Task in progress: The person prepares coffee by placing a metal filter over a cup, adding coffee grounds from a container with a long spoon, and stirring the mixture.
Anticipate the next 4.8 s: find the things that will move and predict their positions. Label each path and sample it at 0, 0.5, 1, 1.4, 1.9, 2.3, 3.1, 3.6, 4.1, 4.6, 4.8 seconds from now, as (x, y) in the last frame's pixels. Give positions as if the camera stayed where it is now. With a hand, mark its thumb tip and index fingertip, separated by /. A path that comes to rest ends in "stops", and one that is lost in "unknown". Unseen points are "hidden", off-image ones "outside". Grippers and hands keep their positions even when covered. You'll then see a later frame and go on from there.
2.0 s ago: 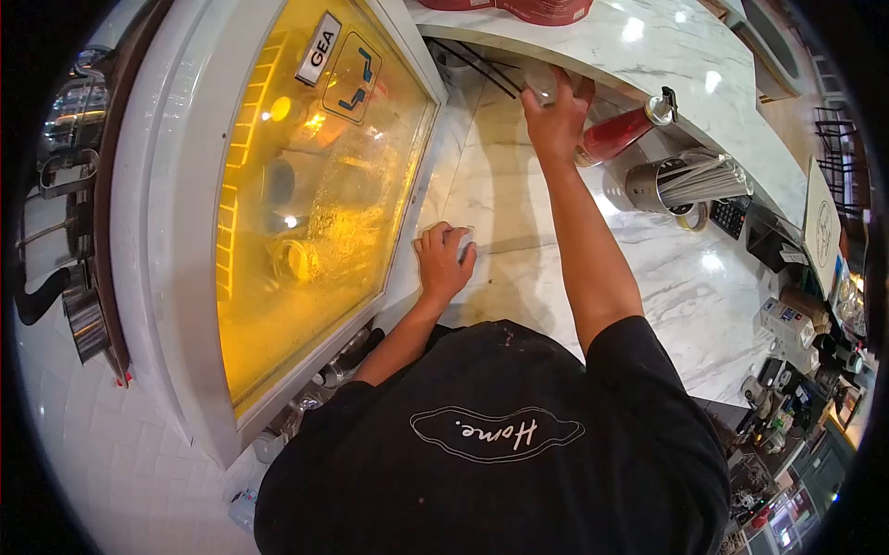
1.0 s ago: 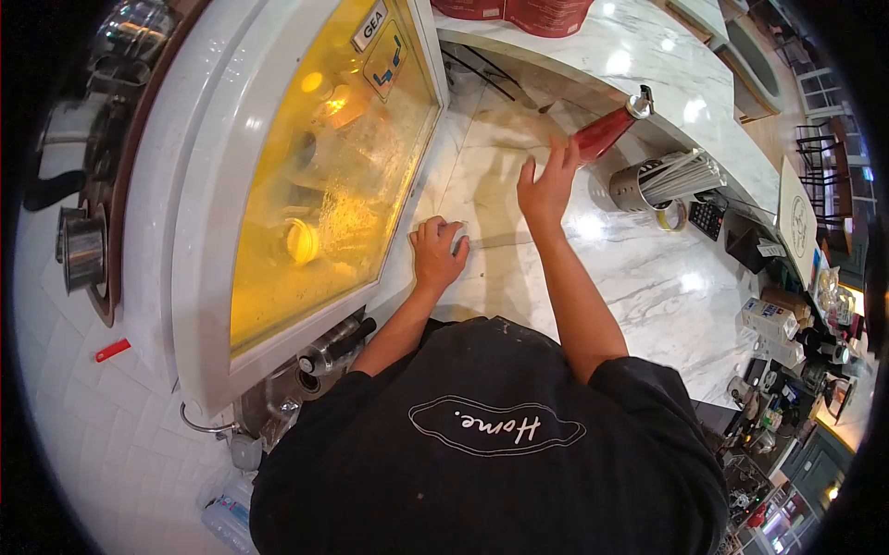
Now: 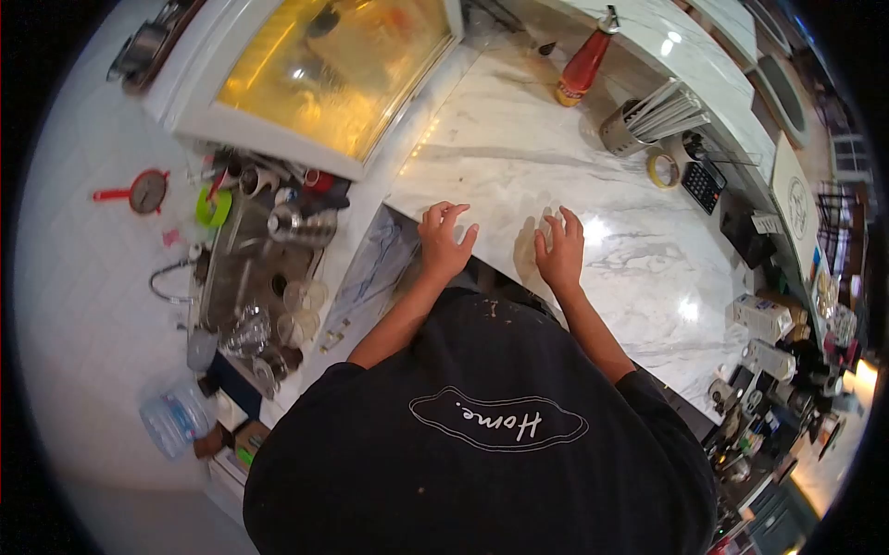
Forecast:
round metal filter lid: (264, 369) (264, 369) (264, 369) (264, 369) (264, 373) (265, 372) (334, 264) stops
left hand: (474, 228)/(467, 207) (440, 280)/(425, 264) (348, 370)/(335, 356) (315, 397)/(308, 390) (298, 401)/(290, 395) (296, 400)/(289, 394) (315, 387)/(309, 379) (330, 372)/(329, 368) (333, 362)/(330, 360) stops
right hand: (539, 234)/(548, 217) (486, 245)/(486, 232) (341, 324)/(337, 316) (276, 376)/(260, 363) (273, 383)/(242, 382) (273, 383)/(246, 377) (318, 286)/(322, 258) (336, 281)/(329, 255) (306, 277)/(298, 261) (238, 170)/(255, 150) (241, 159)/(253, 143)

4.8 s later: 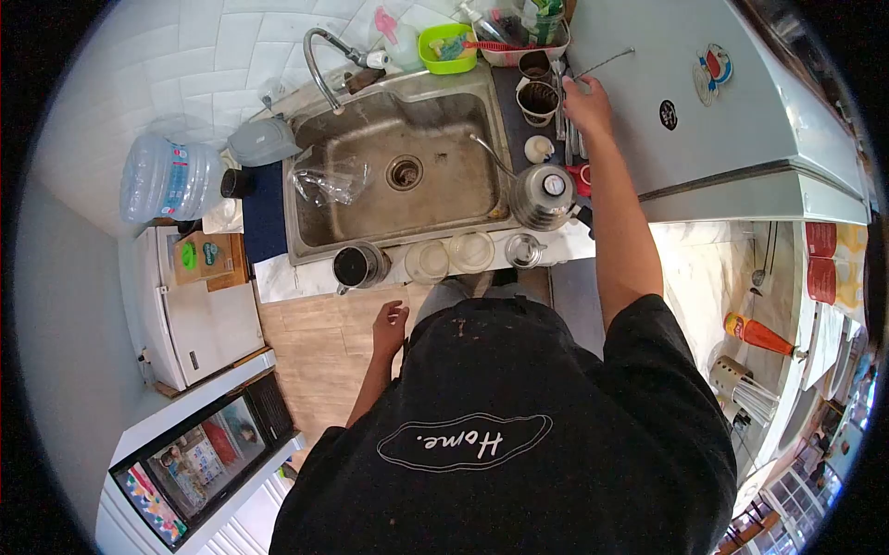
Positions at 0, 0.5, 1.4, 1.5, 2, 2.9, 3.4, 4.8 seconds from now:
long twisted metal bar spoon: (594, 67) (588, 92) (621, 164) (605, 190) (445, 273) (362, 311) (357, 316) (365, 320)
left hand: (407, 308)/(400, 302) (404, 306)/(397, 301) (397, 324)/(385, 304) (398, 323)/(386, 301) (363, 319)/(351, 300) (344, 286)/(349, 285) (351, 283)/(357, 286) (350, 284)/(357, 287)
right hand: (564, 78)/(577, 78) (571, 93)/(572, 93) (622, 155)/(619, 157) (616, 186)/(612, 186) (457, 264)/(453, 261) (368, 300)/(365, 296) stops

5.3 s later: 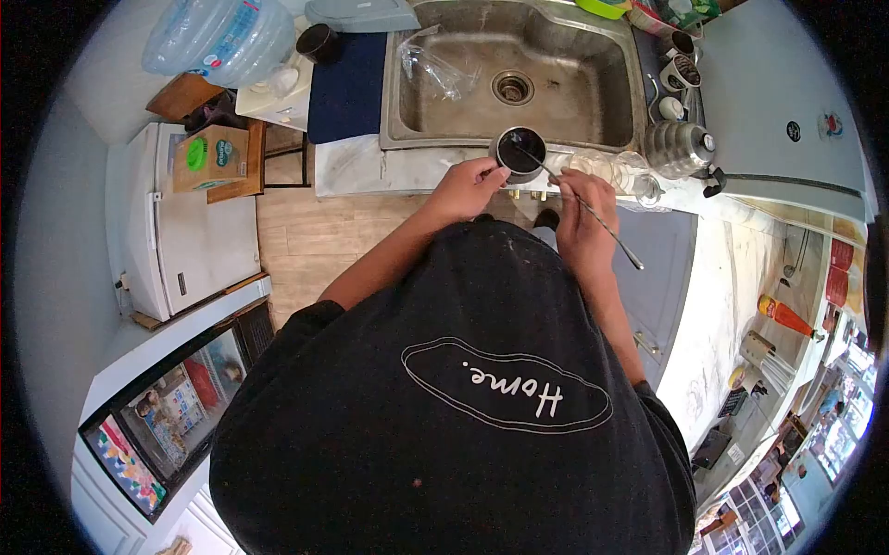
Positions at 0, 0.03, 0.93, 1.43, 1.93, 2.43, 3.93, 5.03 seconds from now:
long twisted metal bar spoon: (583, 203) (581, 201) (596, 211) (623, 203) (689, 200) (768, 190) (774, 200) (746, 175)
paper cup of coffee grounds: (681, 72) (681, 72) (681, 72) (681, 72) (681, 72) (681, 72) (699, 72) (623, 132)
left hand: (507, 172)/(501, 179) (507, 172)/(502, 179) (506, 173)/(500, 181) (505, 174)/(498, 175) (481, 163)/(467, 148) (671, 91)/(663, 57) (697, 84)/(705, 68) (625, 169)/(620, 114)
right hand: (566, 185)/(566, 181) (561, 184)/(563, 179) (576, 194)/(575, 186) (627, 199)/(617, 194) (707, 210)/(699, 203) (779, 201)/(771, 196) (781, 208)/(774, 204) (758, 173)/(743, 168)

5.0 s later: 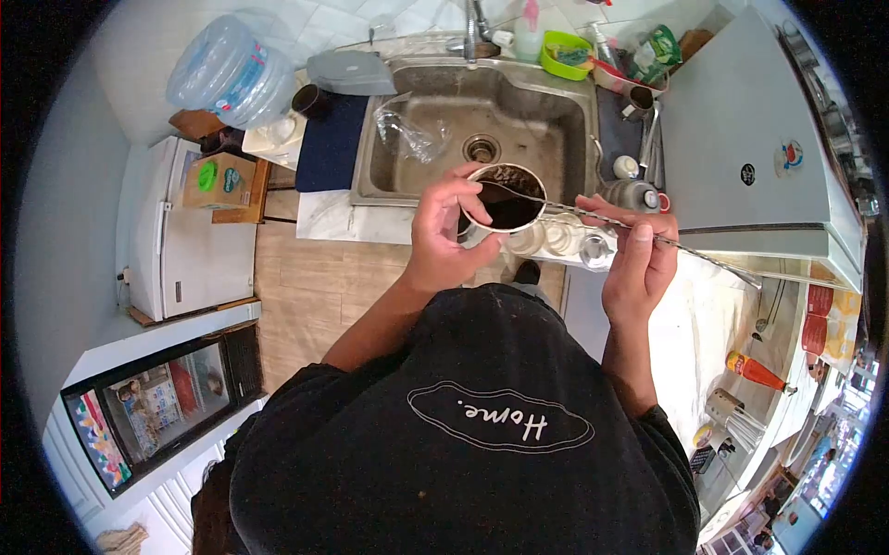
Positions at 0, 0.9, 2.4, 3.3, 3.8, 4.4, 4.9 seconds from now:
long twisted metal bar spoon: (628, 228) (440, 274) (392, 334) (389, 324) (394, 309) (398, 304) (387, 322)
paper cup of coffee grounds: (504, 200) (360, 253) (336, 270) (336, 264) (338, 248) (342, 243) (333, 258)
left hand: (503, 233)/(480, 186) (358, 266)/(326, 195) (371, 312)/(288, 246) (368, 303)/(290, 240) (367, 279)/(287, 223) (371, 276)/(288, 214) (354, 284)/(284, 224)
right hand: (642, 223)/(627, 220) (457, 271)/(450, 272) (391, 346)/(402, 326) (382, 323)/(388, 308) (392, 306)/(397, 292) (398, 307)/(401, 289) (383, 322)/(386, 306)

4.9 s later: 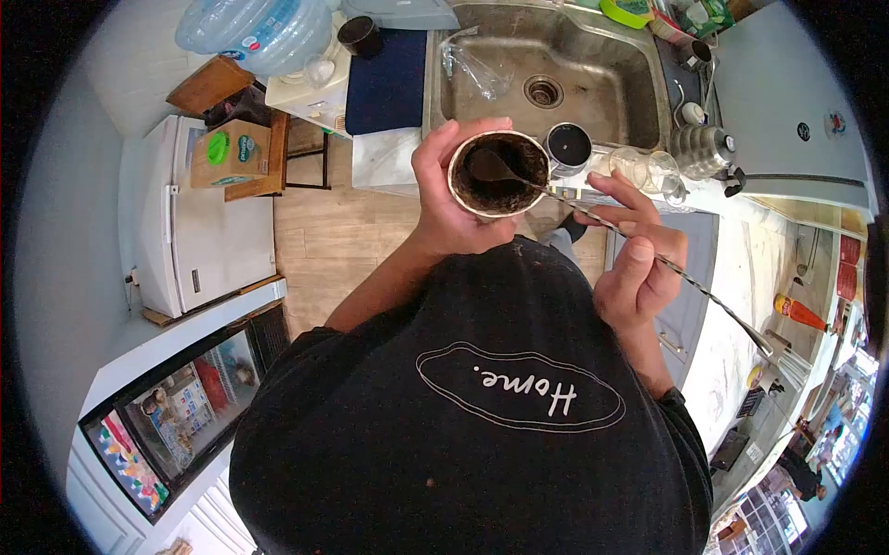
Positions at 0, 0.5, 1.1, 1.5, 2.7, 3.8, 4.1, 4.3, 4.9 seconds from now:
long twisted metal bar spoon: (636, 241) (632, 241) (631, 245) (625, 242) (623, 264) (652, 245) (644, 256) (642, 260) (673, 219)
paper cup of coffee grounds: (499, 175) (499, 179) (503, 178) (501, 179) (502, 176) (522, 173) (523, 180) (521, 181) (503, 165)
left hand: (523, 209)/(448, 118) (515, 212)/(442, 120) (521, 213)/(459, 125) (517, 213)/(453, 122) (521, 208)/(464, 126) (533, 206)/(481, 114) (535, 208)/(491, 127) (529, 213)/(481, 127) (520, 192)/(471, 117)
right hand: (640, 240)/(625, 224) (635, 237)/(619, 224) (625, 233)/(615, 218) (625, 236)/(611, 222) (613, 260)/(603, 239) (665, 249)/(647, 233) (651, 250)/(632, 237) (646, 256)/(629, 242) (708, 230)/(688, 224)

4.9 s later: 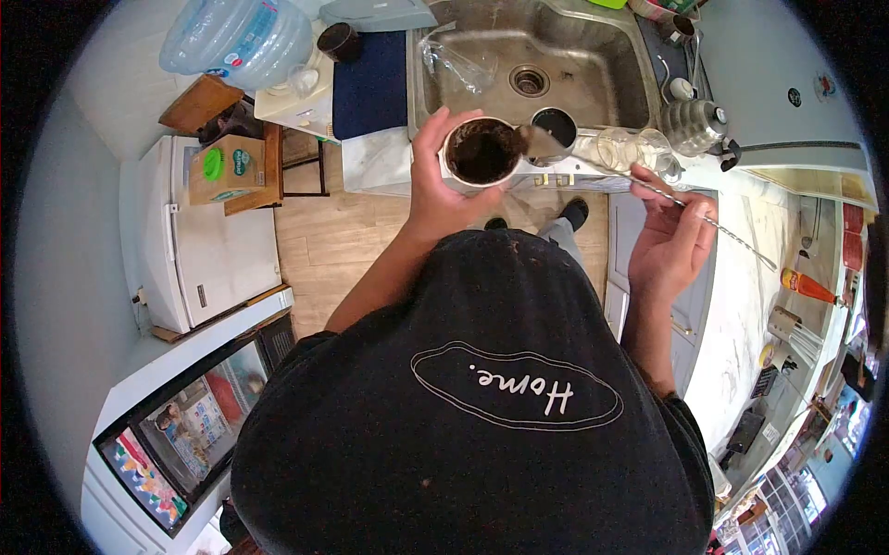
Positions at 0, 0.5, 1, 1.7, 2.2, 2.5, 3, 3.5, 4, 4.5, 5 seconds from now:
long twisted metal bar spoon: (661, 193) (641, 175) (623, 180) (618, 176) (618, 179) (619, 174) (623, 179) (613, 179) (613, 174) (625, 177) (621, 176)
left hand: (502, 180)/(442, 109) (503, 170)/(458, 115) (499, 167)/(456, 113) (498, 170)/(455, 114) (496, 173)/(455, 116) (499, 173)/(457, 117) (497, 178)/(454, 122) (499, 176)/(459, 122) (503, 169)/(473, 119) (503, 167)/(473, 120) (538, 171)/(524, 153)
right hand: (700, 202)/(678, 196) (647, 168)/(631, 162) (616, 168)/(607, 158) (606, 168)/(604, 159) (604, 168)/(602, 161) (605, 162)/(603, 152) (605, 168)/(604, 159) (597, 168)/(595, 161) (597, 163)/(596, 154) (610, 165)/(608, 156) (604, 164)/(602, 159)

